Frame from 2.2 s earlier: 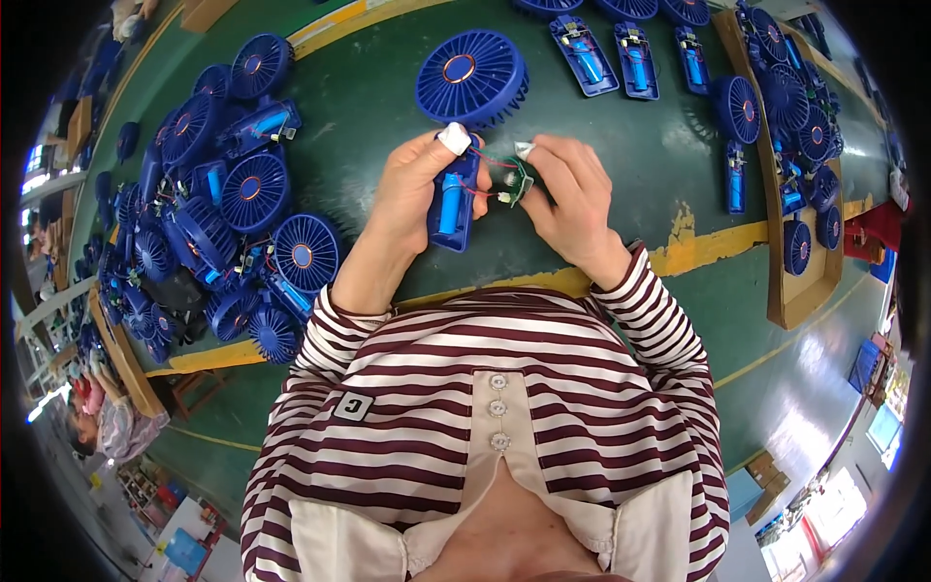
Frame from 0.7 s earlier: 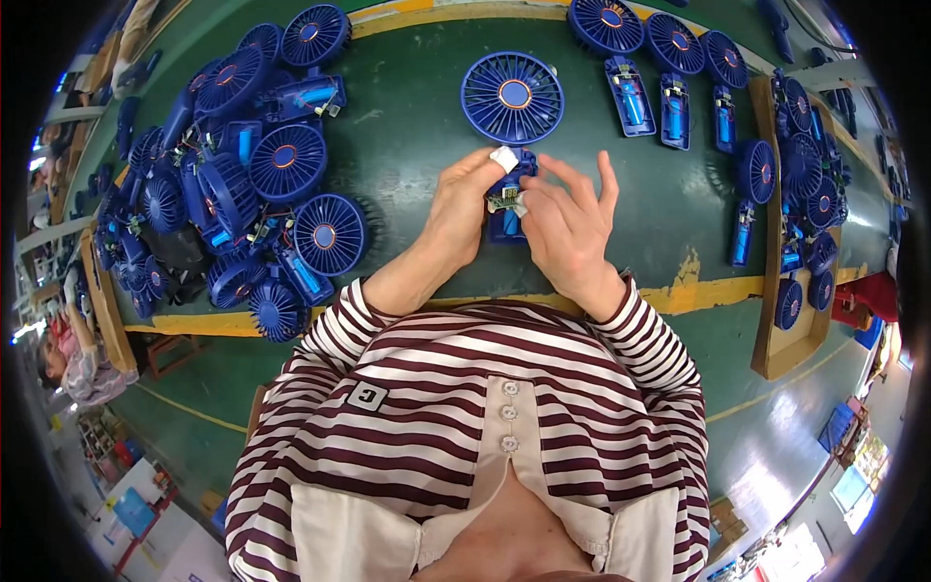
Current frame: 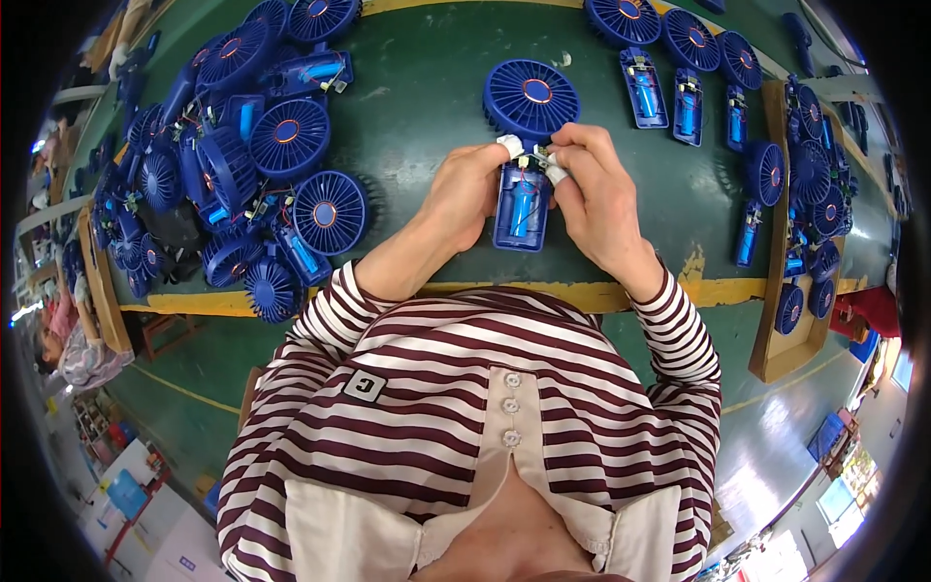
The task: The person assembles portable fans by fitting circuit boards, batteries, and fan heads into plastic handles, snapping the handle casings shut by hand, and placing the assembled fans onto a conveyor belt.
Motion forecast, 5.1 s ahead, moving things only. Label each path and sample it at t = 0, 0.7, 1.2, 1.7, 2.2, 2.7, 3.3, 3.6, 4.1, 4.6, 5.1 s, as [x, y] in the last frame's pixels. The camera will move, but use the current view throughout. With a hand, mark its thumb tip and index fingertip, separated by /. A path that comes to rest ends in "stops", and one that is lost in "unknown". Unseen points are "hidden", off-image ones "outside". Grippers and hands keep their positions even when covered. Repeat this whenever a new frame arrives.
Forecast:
blue portable fan: [527, 150] [527, 153] [525, 153] [525, 154] [527, 155] [523, 151] [531, 159] [536, 166] [580, 221] [591, 225] [602, 213]
small cardboard box: hidden hidden outside outside outside outside outside outside [494, 4] [609, 54] outside
left hand: [509, 144]/[531, 153] [506, 150]/[525, 159] [524, 175]/[532, 171] [518, 174]/[529, 174] [514, 159]/[529, 169] [525, 169]/[532, 164] [534, 187]/[546, 184] [536, 189]/[548, 188] [568, 251]/[578, 248] [580, 249]/[584, 249] [589, 244]/[591, 248]
right hand: [564, 176]/[557, 160] [561, 185]/[551, 163] [543, 199]/[543, 180] [545, 200]/[548, 190] [549, 184]/[549, 179] [558, 157]/[556, 156] outside outside outside [752, 132]/[725, 85] unknown

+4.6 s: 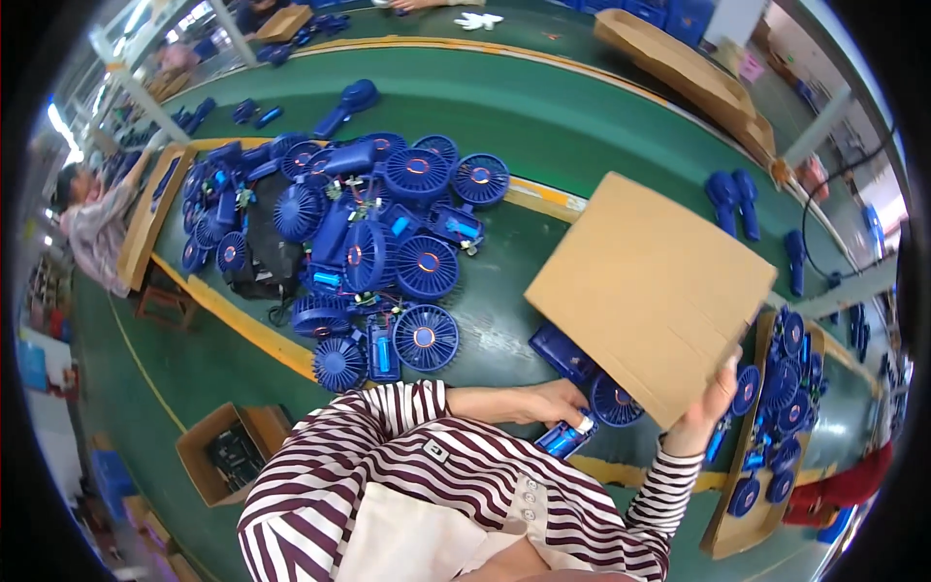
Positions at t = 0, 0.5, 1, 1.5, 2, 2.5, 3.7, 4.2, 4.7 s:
blue portable fan: [599, 413] [610, 405] [598, 410] [594, 405] [528, 304] [543, 324] [545, 342] [557, 346] [557, 347]
small cardboard box: [650, 291] [527, 38] [415, 59] [415, 59] [415, 59] hidden hidden hidden hidden
blue handle cover: [560, 351] [560, 351] [560, 351] [560, 351] [583, 356] [610, 382] [586, 400] [559, 390] [553, 387]
left hand: [587, 428]/[588, 430] [595, 426]/[595, 430] [586, 428]/[590, 433] [577, 416]/[588, 417] [522, 322]/[541, 314] [541, 335]/[551, 335] [543, 353]/[550, 354] [545, 339]/[558, 353] [553, 345]/[562, 361]
right hand: [728, 357]/[719, 325] [528, 61]/[529, 35] [633, 200]/[637, 147] [672, 420]/[681, 405] [520, 366]/[536, 332] [596, 387]/[628, 353] [583, 425]/[610, 396] [551, 421]/[581, 386] [542, 418]/[574, 378]

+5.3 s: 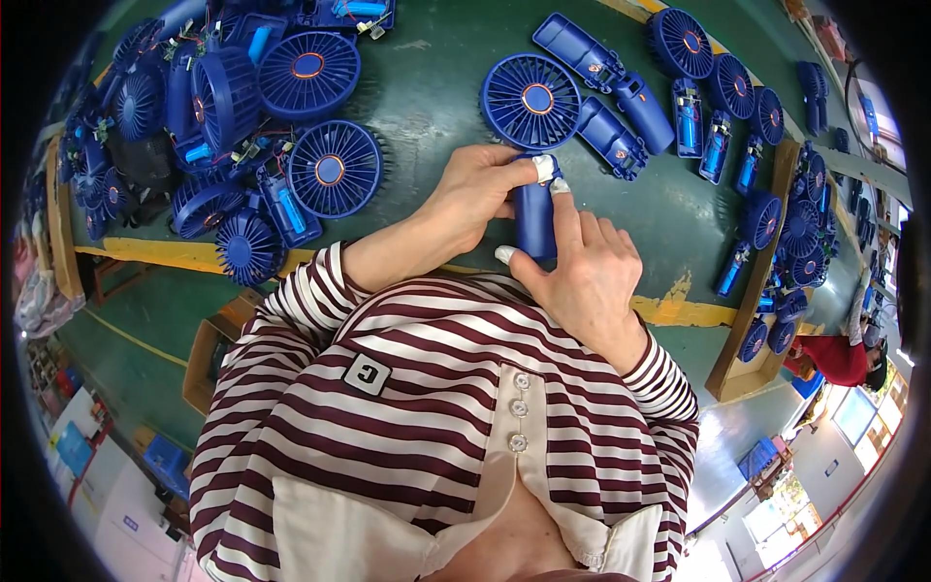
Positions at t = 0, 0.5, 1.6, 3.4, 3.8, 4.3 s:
blue portable fan: [534, 145] [571, 146] [618, 140] [814, 79] stops
blue round fan head: outside outside outside outside [660, 178] [672, 243]
blue handle casing with battery: [354, 10] [354, 10] [354, 10] [354, 10] [354, 10] [550, 181]
left hand: [541, 164]/[548, 172] [539, 159]/[547, 156] [543, 176]/[549, 146] [543, 234]/[561, 219] [541, 253]/[552, 242] [537, 194]/[578, 161]
right hand: [524, 256]/[565, 193] [531, 206]/[529, 197] [529, 201]/[533, 186] outside [652, 190]/[711, 154] [677, 254]/[694, 231]

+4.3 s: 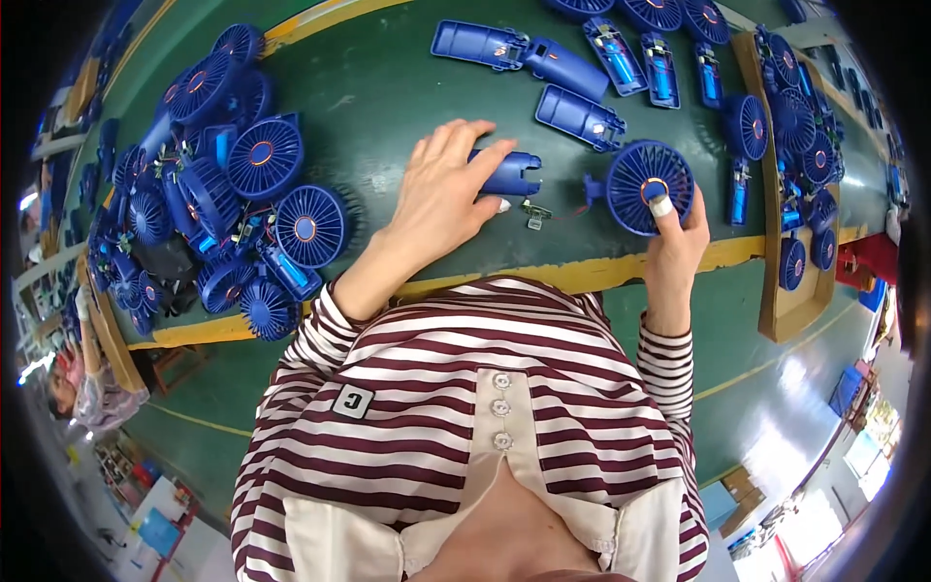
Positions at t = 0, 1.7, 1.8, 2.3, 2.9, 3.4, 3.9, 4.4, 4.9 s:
blue round fan head: [649, 186] [429, 71] [429, 74] [489, 100] [458, 85] [436, 76] [444, 92] stops
blue handle casing with battery: [505, 172] [441, 179] [441, 181] [471, 221] [468, 200] [466, 185] [472, 197] stops
left hand: [488, 188]/[509, 142] [435, 116]/[453, 131] [432, 114]/[453, 127] [469, 165]/[486, 158] [441, 136]/[465, 138] [437, 138]/[462, 132] [430, 142]/[462, 141] [432, 142]/[462, 146] [437, 148]/[462, 150]
right hand: [657, 195]/[674, 165] [524, 170]/[530, 137] [509, 193]/[504, 165] [475, 187]/[461, 162] [477, 187]/[472, 173] [481, 188]/[476, 176] [498, 162]/[483, 146] [497, 156]/[479, 142] [495, 171]/[477, 150]

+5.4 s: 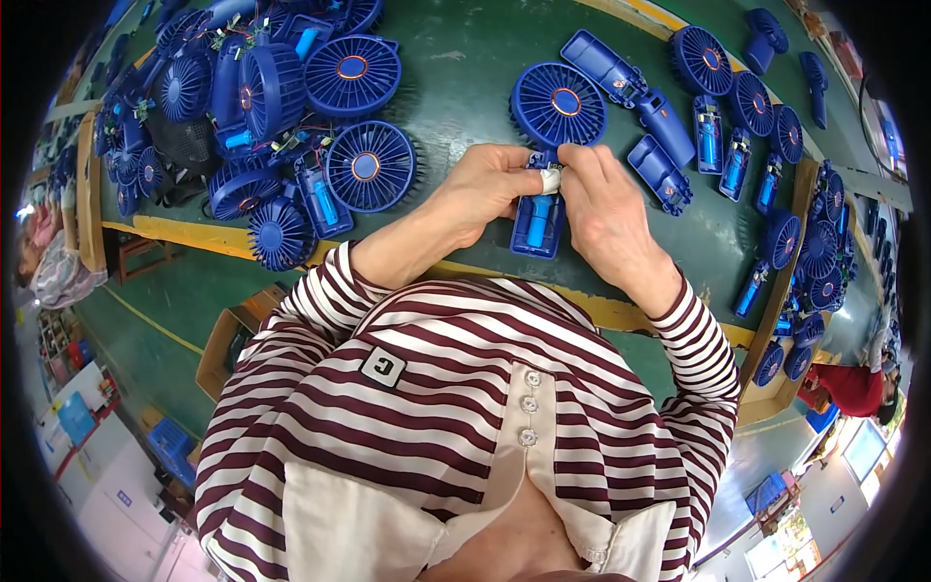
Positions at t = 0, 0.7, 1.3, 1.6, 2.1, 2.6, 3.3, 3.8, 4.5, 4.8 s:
blue round fan head: [559, 106] [562, 105] [563, 108] [562, 109] [559, 112] [561, 108] [522, 72] [507, 69] [520, 88] [497, 77]
blue handle casing with battery: [538, 212] [542, 213] [541, 215] [542, 214] [539, 216] [540, 213] [547, 170] [547, 167] [532, 185] [521, 175]
left hand: [549, 176]/[558, 178] [544, 201]/[564, 175] [543, 203]/[564, 178] [542, 194]/[561, 178] [549, 183]/[558, 183] [544, 174]/[554, 175] [542, 144]/[551, 136] [540, 140]/[547, 125] [531, 166]/[539, 149] [517, 149]/[526, 137]
right hand: [568, 197]/[569, 181] [574, 199]/[572, 174] [574, 199]/[571, 177] [570, 200]/[568, 176] [565, 207]/[567, 187] [565, 200]/[565, 183] [536, 193]/[561, 169] [538, 184]/[569, 162] [533, 186]/[575, 120] [529, 172]/[546, 123]

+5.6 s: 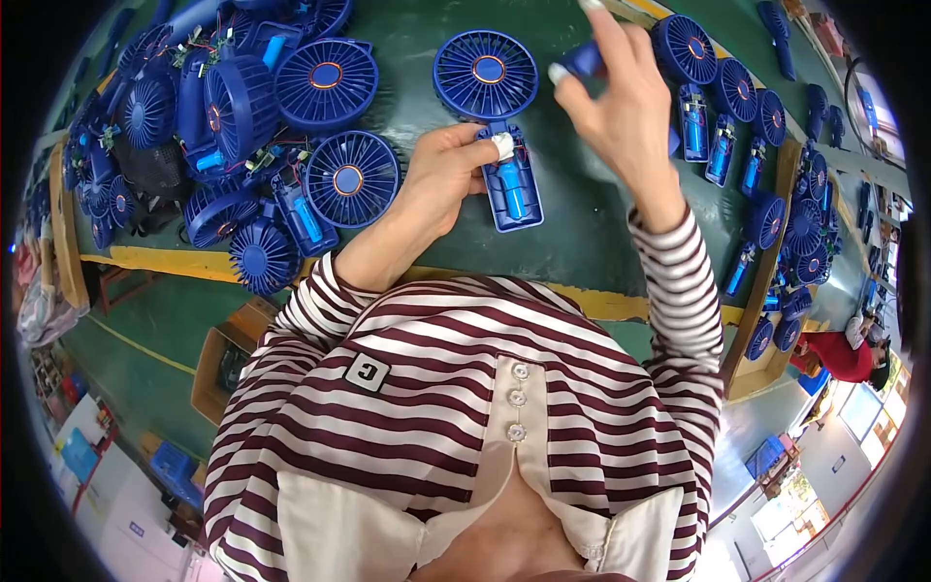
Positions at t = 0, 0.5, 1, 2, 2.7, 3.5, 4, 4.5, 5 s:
blue handle cover: [582, 61] [597, 204] [563, 215] [541, 207] [542, 187] [551, 196] [626, 103] outside outside
blue round fan head: [486, 74] [526, 106] [535, 106] [530, 104] [526, 76] [538, 85] outside outside outside
blue handle casing with battery: [511, 182] [533, 211] [529, 211] [532, 210] [536, 190] [548, 201] [623, 108] outside outside
left hand: [500, 143]/[511, 135] [524, 169]/[536, 169] [516, 136]/[540, 157] [543, 171]/[553, 172] [528, 154]/[538, 147] [553, 181]/[559, 149] [523, 146]/[536, 120] [547, 182]/[553, 180] [554, 176]/[562, 177]
right hand: [567, 78]/[588, 14] [602, 231]/[627, 197] [559, 249]/[592, 197] [534, 238]/[566, 189] [526, 218]/[548, 195] [531, 208]/[533, 190] [599, 106]/[600, 100] outside outside

